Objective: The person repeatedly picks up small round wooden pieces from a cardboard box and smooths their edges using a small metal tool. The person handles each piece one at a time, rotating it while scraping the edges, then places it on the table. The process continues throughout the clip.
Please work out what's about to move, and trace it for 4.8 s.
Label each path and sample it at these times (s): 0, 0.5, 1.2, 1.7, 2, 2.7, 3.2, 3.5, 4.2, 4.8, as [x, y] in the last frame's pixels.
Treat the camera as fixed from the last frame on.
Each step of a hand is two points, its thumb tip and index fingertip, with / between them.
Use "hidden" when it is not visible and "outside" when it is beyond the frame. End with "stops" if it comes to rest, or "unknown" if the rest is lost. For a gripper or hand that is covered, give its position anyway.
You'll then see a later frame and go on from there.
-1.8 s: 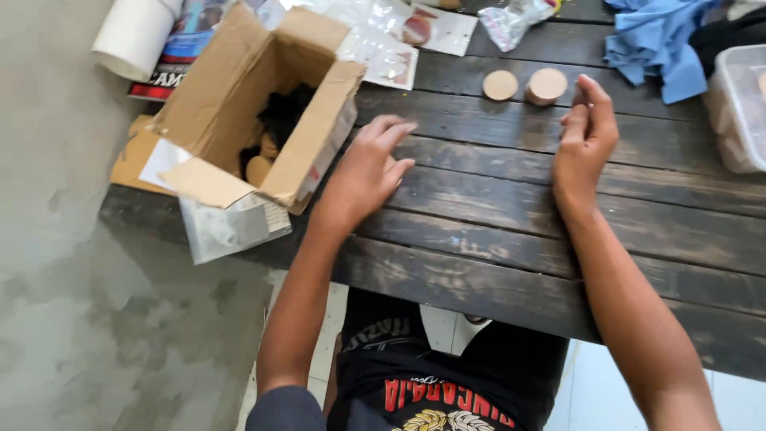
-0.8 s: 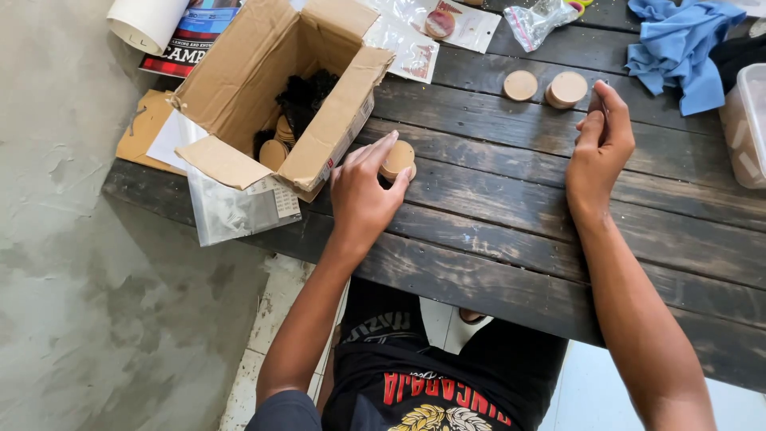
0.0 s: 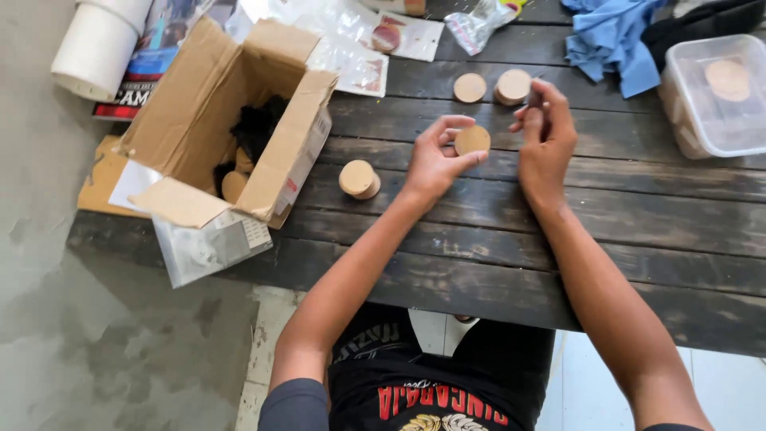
round wooden disc: [472, 141] [462, 128] [471, 132] [467, 129] stops
small metal scraping tool: [535, 99] [509, 101] [492, 107] [486, 114] [481, 118] [478, 118] [492, 110] [479, 111] [467, 116] [476, 113]
left hand: [488, 155]/[474, 125] [453, 126]/[457, 109] [479, 143]/[469, 118] [469, 138]/[465, 125] [468, 135]/[466, 132] [466, 139]/[464, 131] [466, 129]/[463, 118] [467, 134]/[464, 131] [463, 137]/[465, 135] [471, 134]/[460, 140]
right hand: [536, 108]/[532, 85] [509, 119]/[502, 93] [485, 127]/[486, 104] [485, 129]/[480, 112] [484, 132]/[477, 120] [480, 130]/[472, 118] [494, 124]/[485, 108] [480, 129]/[470, 111] [473, 135]/[459, 121] [481, 128]/[467, 111]

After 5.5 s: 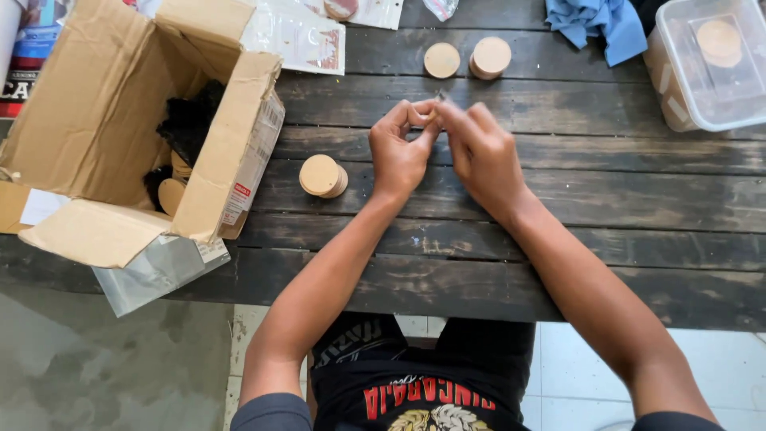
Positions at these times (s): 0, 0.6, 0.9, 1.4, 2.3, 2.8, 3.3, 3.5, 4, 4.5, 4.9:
round wooden disc: [431, 117] [435, 114] [439, 115] [441, 114] [434, 113] [434, 115] [432, 114] [447, 113] [435, 114] stops
small metal scraping tool: [440, 99] [446, 97] [450, 93] [454, 90] [468, 84] [445, 97] [442, 97] [468, 84] [443, 97] [448, 92] [451, 90]
left hand: [447, 119]/[430, 129] [447, 115]/[433, 115] [446, 115]/[432, 123] [445, 115]/[433, 121] [440, 112]/[423, 82] [446, 114]/[439, 105] [442, 117]/[435, 113] [447, 116]/[438, 109] [444, 116]/[431, 120] stops
right hand: [448, 123]/[433, 107] [451, 121]/[436, 100] [456, 115]/[442, 95] [459, 114]/[445, 93] [472, 103]/[457, 82] [452, 121]/[435, 104] [451, 122]/[432, 105] [468, 102]/[458, 81] [452, 120]/[435, 103] [458, 117]/[442, 95] [459, 112]/[442, 96]

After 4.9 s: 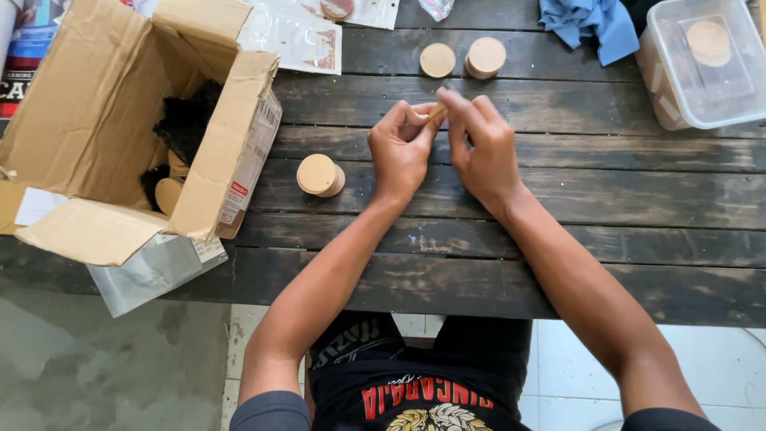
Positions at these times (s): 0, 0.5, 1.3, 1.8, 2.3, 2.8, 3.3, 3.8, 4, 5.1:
small metal scraping tool: [445, 89] [464, 83] [454, 86] [471, 79] [442, 94] [460, 84] [471, 79] [451, 87] [469, 78] [467, 82]
left hand: [441, 115]/[429, 123] [440, 112]/[421, 111] [439, 113]/[420, 120] [434, 108]/[421, 81] [436, 111]/[425, 113] [439, 111]/[422, 117] [444, 106]/[437, 91] [446, 114]/[434, 112] [444, 112]/[425, 119] [444, 106]/[433, 100]
right hand: [454, 110]/[437, 94] [466, 101]/[453, 83] [457, 107]/[444, 89] [474, 97]/[461, 75] [445, 119]/[432, 98] [460, 108]/[449, 85] [472, 101]/[461, 78] [450, 114]/[441, 91] [470, 98]/[462, 76] [468, 107]/[457, 81]

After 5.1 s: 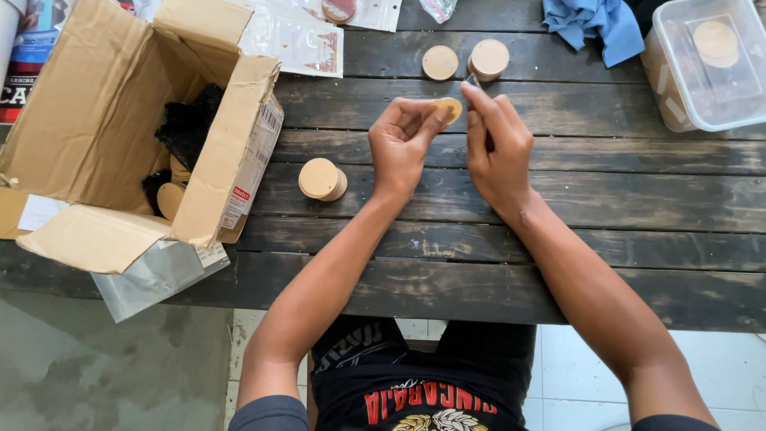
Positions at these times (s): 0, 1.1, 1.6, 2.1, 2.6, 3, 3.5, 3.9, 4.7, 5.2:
round wooden disc: [445, 111] [436, 112] [434, 111] [432, 106] [428, 76] [445, 59] stops
small metal scraping tool: [472, 86] [473, 78] [478, 75] [513, 66] [515, 67] [520, 63] [520, 69] [515, 74] stops
left hand: [448, 109]/[437, 104] [435, 106]/[421, 112] [434, 106]/[418, 109] [451, 122]/[425, 87] [439, 91]/[411, 47] [455, 74]/[431, 29] [454, 88]/[438, 42] [358, 173]/[337, 145] [338, 180]/[294, 150] [345, 175]/[306, 143]
right hand: [473, 111]/[461, 85] [476, 104]/[463, 78] [480, 98]/[469, 72] [515, 86]/[508, 62] [517, 85]/[510, 61] [522, 82]/[515, 58] [522, 80]/[515, 60] [520, 88]/[511, 64] stops

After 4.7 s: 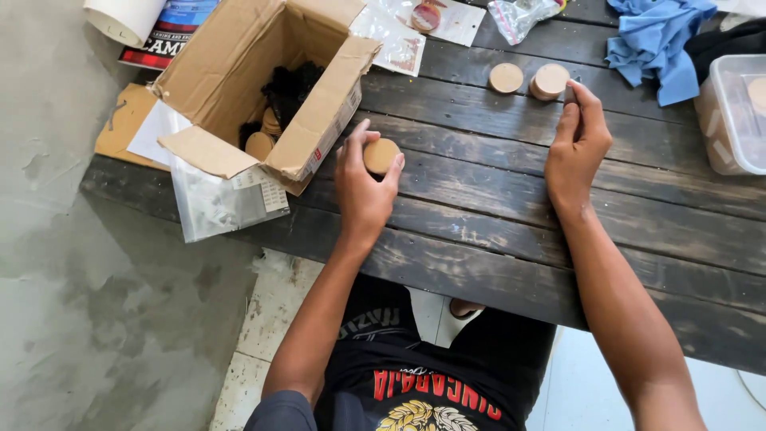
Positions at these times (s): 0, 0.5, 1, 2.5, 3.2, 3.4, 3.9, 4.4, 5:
round wooden disc: [381, 154] [384, 149] [378, 138] [504, 142] [506, 138] [512, 141] [508, 133] [500, 124] [495, 124]
small metal scraping tool: [570, 93] [569, 92] [567, 93] [569, 90] [555, 91] [550, 92] [538, 94] [523, 95] [514, 104]
left hand: [399, 156]/[369, 123] [406, 154]/[381, 118] [393, 140]/[364, 110] [508, 143]/[504, 128] [519, 150]/[509, 127] [522, 152]/[512, 132] [516, 145]/[510, 129] [503, 135]/[500, 123] [499, 135]/[500, 125]
right hand: [575, 104]/[570, 83] [573, 105]/[567, 83] [571, 105]/[565, 83] [570, 106]/[564, 84] [560, 106]/[552, 83] [553, 106]/[547, 85] [540, 114]/[531, 95] [525, 117]/[516, 98] [513, 125]/[503, 106]

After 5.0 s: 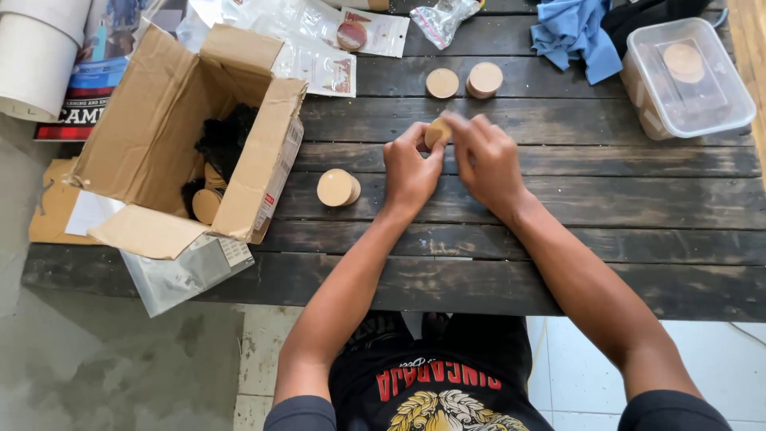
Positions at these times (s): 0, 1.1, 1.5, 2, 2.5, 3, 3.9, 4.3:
small metal scraping tool: [449, 114] [460, 102] [444, 115] [457, 102] [459, 105] [459, 102] [460, 103] [442, 115]
left hand: [443, 143]/[442, 134] [443, 129]/[445, 133] [440, 134]/[438, 134] [438, 134]/[434, 136] [437, 127]/[429, 131] [438, 135]/[431, 137] stops
right hand: [453, 134]/[439, 118] [462, 124]/[450, 104] [451, 139]/[436, 120] [462, 123]/[448, 103] [465, 123]/[450, 101] [465, 119]/[449, 101] [463, 123]/[451, 104] [451, 136]/[434, 120]

